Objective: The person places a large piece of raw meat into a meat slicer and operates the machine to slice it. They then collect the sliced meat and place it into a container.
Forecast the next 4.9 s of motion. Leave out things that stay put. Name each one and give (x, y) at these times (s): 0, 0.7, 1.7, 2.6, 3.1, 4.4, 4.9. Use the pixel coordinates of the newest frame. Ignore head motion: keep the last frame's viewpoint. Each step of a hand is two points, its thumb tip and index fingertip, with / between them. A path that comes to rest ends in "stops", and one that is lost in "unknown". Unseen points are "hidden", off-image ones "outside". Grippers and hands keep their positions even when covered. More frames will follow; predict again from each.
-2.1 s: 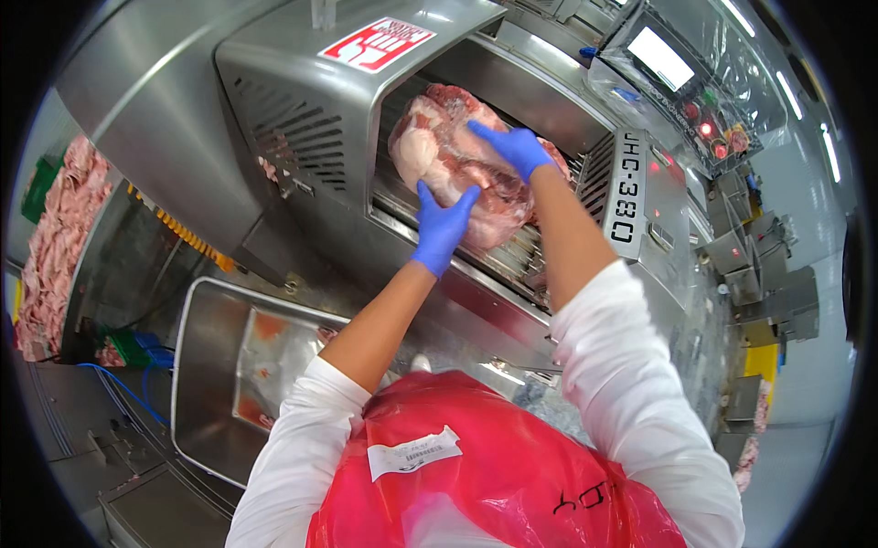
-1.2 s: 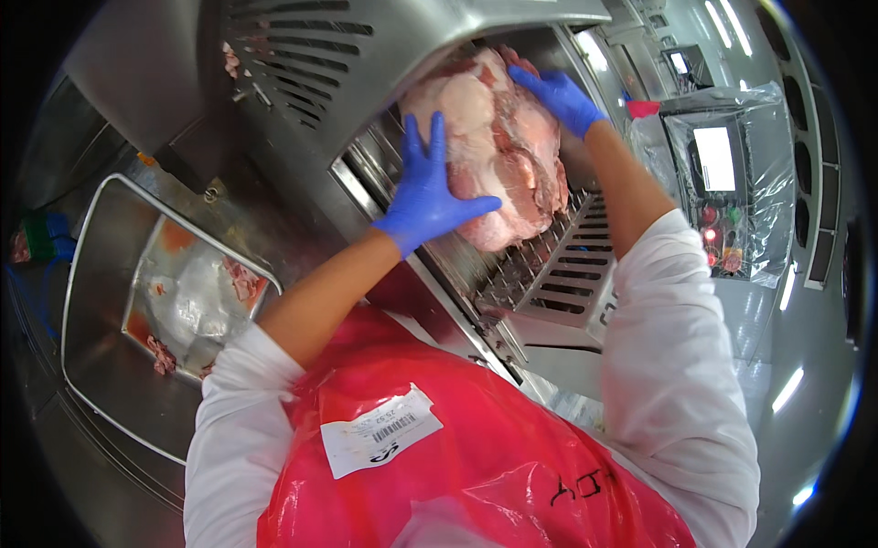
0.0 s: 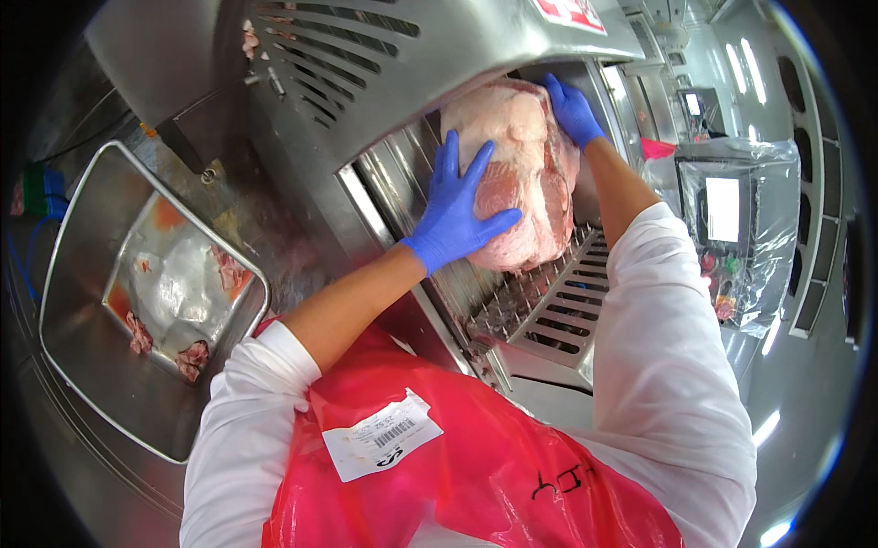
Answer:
large piece of raw pork: (510, 171) (484, 180) (487, 194) (498, 196) stops
left hand: (515, 219)/(489, 145) (519, 256)/(536, 208) (521, 268)/(551, 237) (467, 185)/(464, 120) (389, 247)/(394, 201) (285, 288)/(284, 264) (289, 294)/(286, 267)
right hand: (543, 77)/(543, 83) (484, 80)/(475, 78) (498, 104)/(487, 98) (697, 252)/(702, 235) (697, 230)/(705, 215) (698, 204)/(708, 188) (700, 209)/(705, 193)

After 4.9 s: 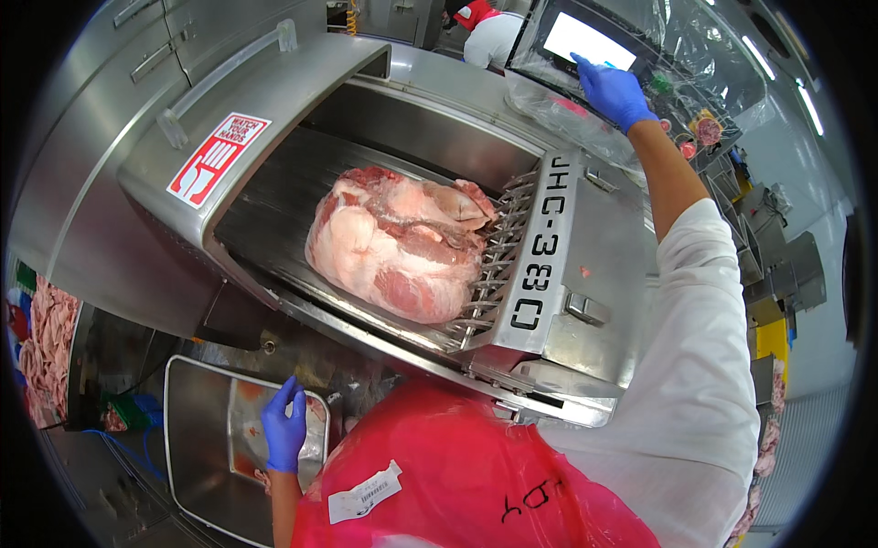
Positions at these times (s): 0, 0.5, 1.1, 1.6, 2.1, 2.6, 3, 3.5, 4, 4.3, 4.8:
left hand: (301, 394)/(293, 379) (301, 400)/(292, 385) (297, 415)/(289, 400) (300, 412)/(291, 398) (298, 405)/(289, 389) (299, 407)/(291, 393) (298, 414)/(289, 399) (300, 416)/(290, 401) (329, 435)/(316, 422) (349, 458)/(330, 449) (364, 473)/(344, 465)
right hand: (585, 75)/(575, 57) (592, 83)/(582, 62) (566, 70)/(553, 53) (606, 92)/(597, 68) (617, 94)/(608, 68) (597, 86)/(587, 60) (567, 63)/(552, 39) (570, 62)/(553, 39) (599, 75)/(583, 51) (616, 86)/(601, 61) (639, 102)/(626, 78)

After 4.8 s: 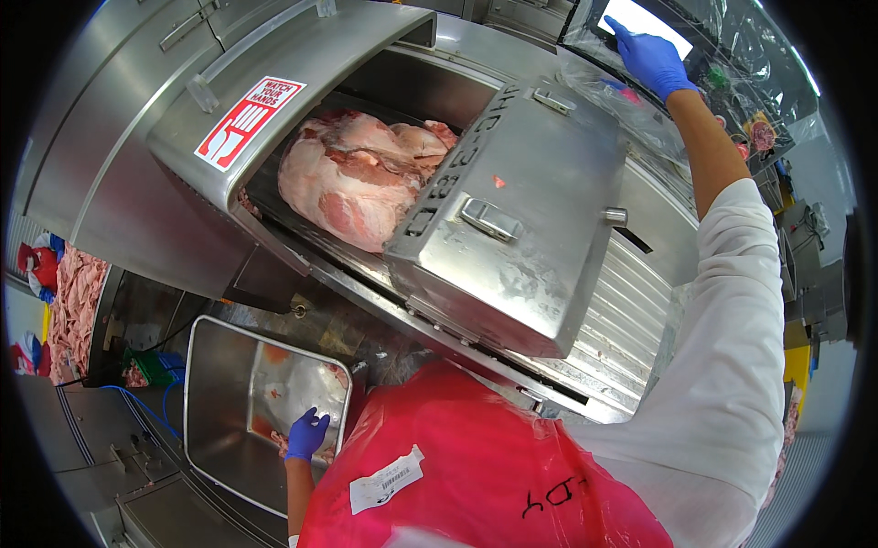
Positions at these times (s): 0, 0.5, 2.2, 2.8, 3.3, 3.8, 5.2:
stainless steel wheeled bin: (263, 408) (263, 408) (297, 426) (300, 437) (308, 432) (321, 442) (370, 450)
left hand: (327, 418)/(313, 408) (345, 426)/(328, 416) (368, 488)/(358, 486) (362, 505)/(362, 502) (365, 504)/(363, 503) (380, 523)/(377, 522) (454, 522)/(441, 521)
right hand: (625, 41)/(606, 17) (652, 61)/(635, 35) (486, 425)/(479, 420) (392, 429)/(370, 417) (389, 429)/(385, 420) (420, 461)/(413, 448) (493, 465)/(488, 457)

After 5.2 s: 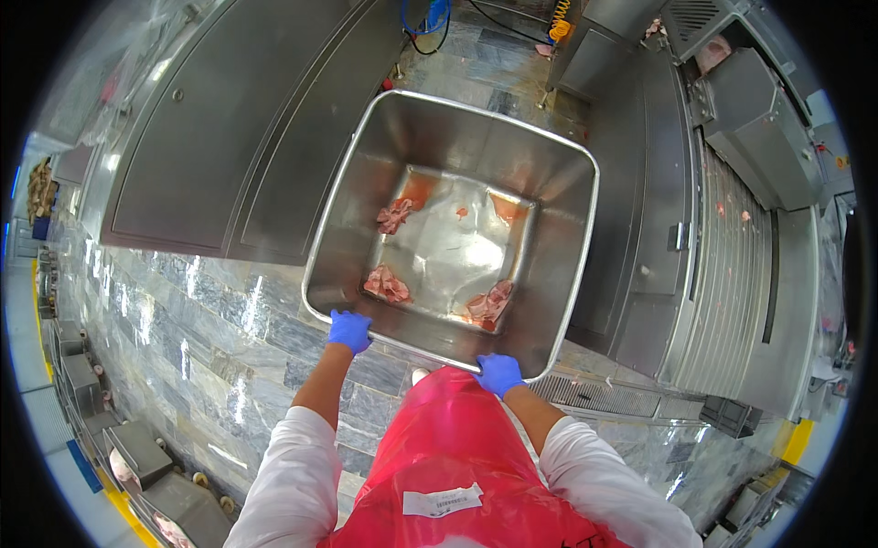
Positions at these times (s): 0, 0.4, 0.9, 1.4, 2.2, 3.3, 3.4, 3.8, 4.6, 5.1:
stainless steel wheeled bin: (453, 236) (429, 298) (385, 357) (397, 355) (326, 431) (307, 312) (310, 305) (296, 287) (284, 131) hidden
left hand: (374, 343)/(372, 327) (411, 366)/(381, 348) (453, 406)/(422, 414) (446, 404)/(433, 410) (502, 408)/(474, 403) (446, 422)/(440, 433) (445, 424)/(433, 435) (400, 352)/(392, 370) (407, 87)/(412, 98) (400, 165)/(396, 175)
right hand: (475, 375)/(484, 367) (463, 409)/(461, 386) (518, 197)/(533, 161) (547, 205)/(548, 183) (507, 352)/(495, 333) (396, 292)/(392, 292) (391, 298)/(378, 295) (520, 211)/(513, 211) (595, 217)/(595, 224) (525, 59)/(523, 62)

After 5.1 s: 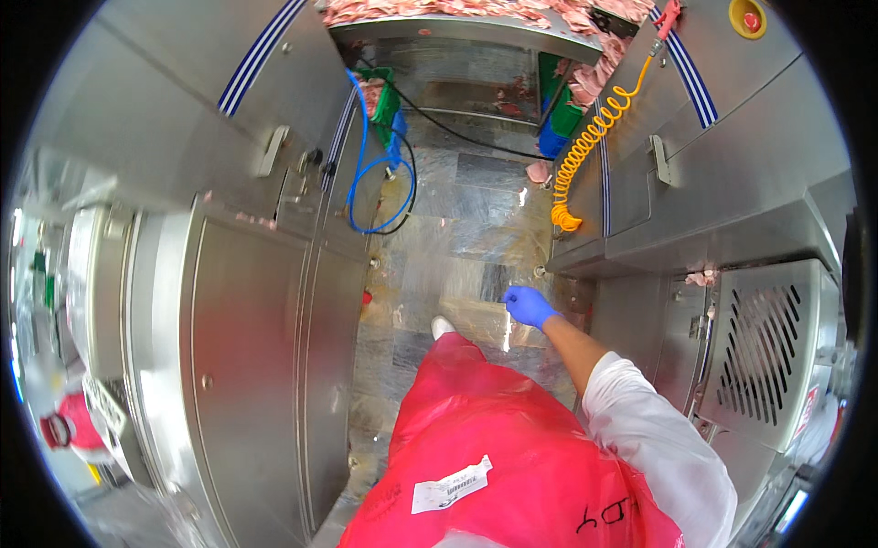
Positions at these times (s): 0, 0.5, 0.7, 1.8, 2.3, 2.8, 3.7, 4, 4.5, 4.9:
single pale meat slice: (538, 173) (538, 173) (538, 173) (538, 173) (544, 174) (509, 155) hidden hidden hidden hidden
left hand: (391, 476)/(391, 482) (355, 304)/(356, 304) (368, 329)/(359, 330) unknown
right hand: (511, 304)/(509, 303) (528, 254)/(530, 257) (510, 220)/(511, 225) (524, 200)/(526, 205) (538, 187)/(545, 186) (523, 169)/(521, 170) (443, 150)/(445, 157) (484, 140)/(489, 151) (570, 122)/(570, 128) (595, 80)/(619, 87)

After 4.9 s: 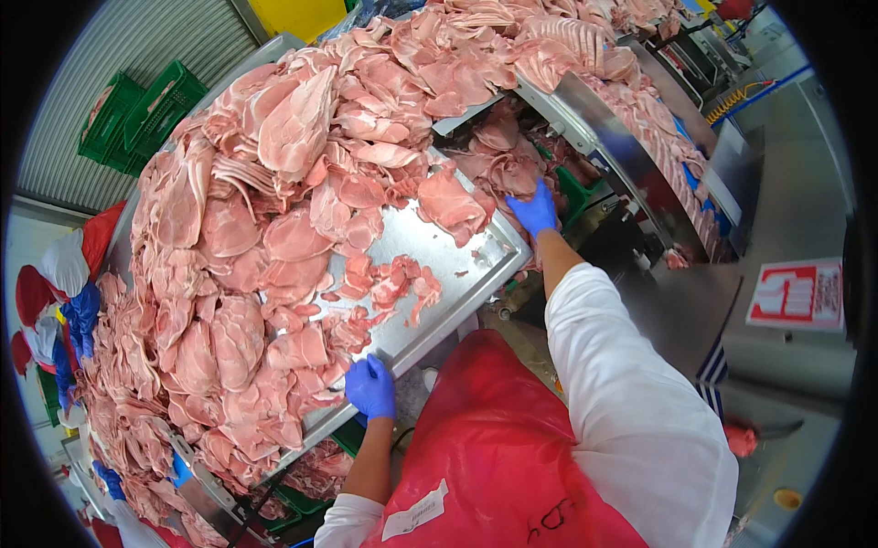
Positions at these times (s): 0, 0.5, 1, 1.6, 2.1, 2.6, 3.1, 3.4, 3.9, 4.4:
broad pink meat slice: (453, 205) (453, 205) (453, 205) (464, 209) (432, 213) (226, 273) (240, 283) stops
handful of meat slices: (508, 167) (507, 167) (507, 168) (506, 178) (521, 159) (425, 139) hidden hidden hidden hidden
handful of meat slices: hidden hidden hidden hidden hidden hidden (509, 158) (528, 169) (520, 169) (516, 159)
left hand: (370, 358)/(370, 370) (366, 370)/(369, 381) (380, 354)/(381, 365) (480, 234)/(481, 191) (438, 237)/(439, 214) (214, 288)/(181, 274) (339, 353)/(280, 336) (314, 320)/(272, 308) (306, 332)/(276, 323) (311, 325)/(281, 319)
right hand: (508, 198)/(539, 178) (486, 185)/(494, 142) (491, 182)/(496, 145) (499, 175)/(515, 168) (532, 178)/(545, 172) (431, 167)/(444, 135) (339, 248)/(347, 244) (523, 205)/(548, 187) (505, 210)/(528, 182) (532, 180)/(541, 164)

